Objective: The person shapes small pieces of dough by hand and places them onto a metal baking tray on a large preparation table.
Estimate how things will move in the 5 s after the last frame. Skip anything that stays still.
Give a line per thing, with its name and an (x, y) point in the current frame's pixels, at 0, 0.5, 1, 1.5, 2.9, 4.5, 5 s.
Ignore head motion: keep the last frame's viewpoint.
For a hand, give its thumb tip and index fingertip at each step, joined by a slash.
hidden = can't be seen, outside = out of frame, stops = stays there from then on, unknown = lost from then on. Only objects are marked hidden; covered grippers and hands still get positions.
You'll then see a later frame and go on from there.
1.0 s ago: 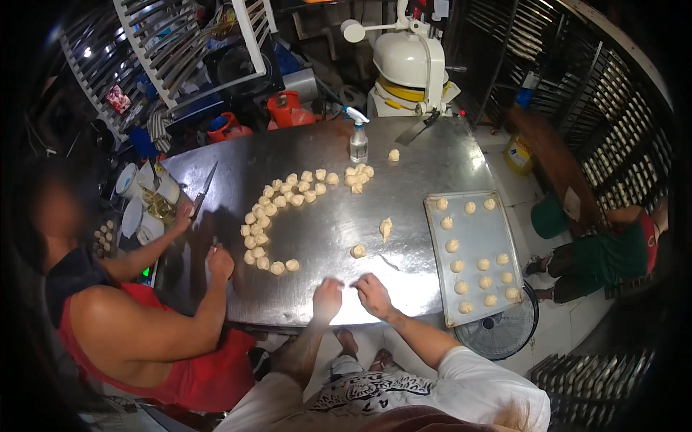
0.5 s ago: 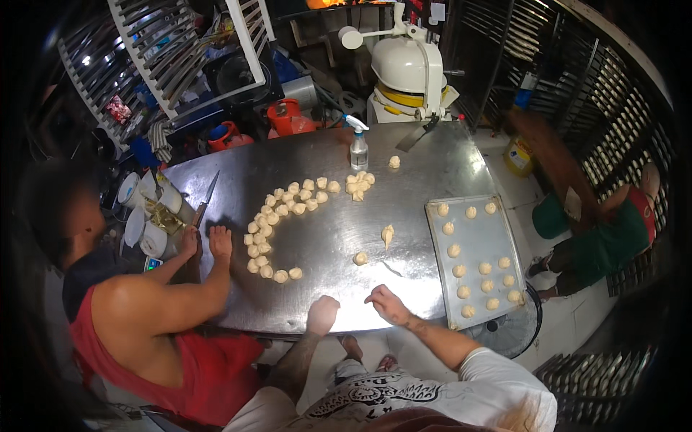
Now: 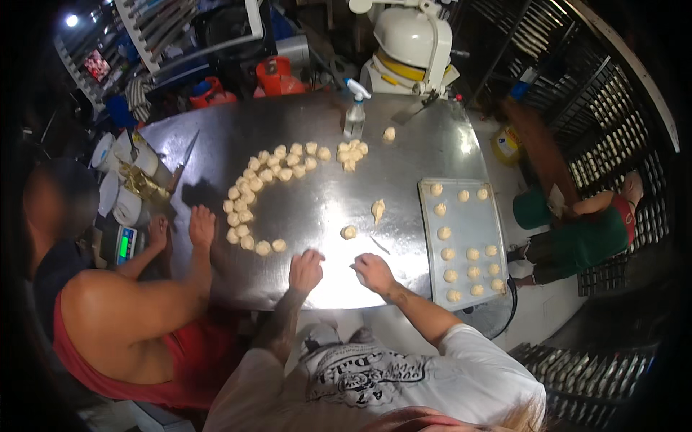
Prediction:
small round dough ball: hidden hidden (318, 271) (310, 268) (316, 268) (321, 277) (440, 246)
small round dough ball: hidden hidden (361, 267) (361, 268) (370, 274) (370, 274) (473, 250)
small metal knife: (379, 244) (379, 244) (379, 244) (386, 266) (373, 282) hidden (385, 242)
left hand: (318, 265)/(321, 261) (326, 260)/(331, 256) (325, 265)/(325, 258) (361, 281)/(352, 261) (341, 283)/(320, 262) (326, 283)/(316, 271) (441, 253)/(434, 238)
right hand: (355, 269)/(352, 265) (352, 260)/(349, 256) (368, 255)/(374, 247) (388, 280)/(392, 275) (383, 295)/(373, 281) (391, 273)/(391, 256) (465, 256)/(469, 245)

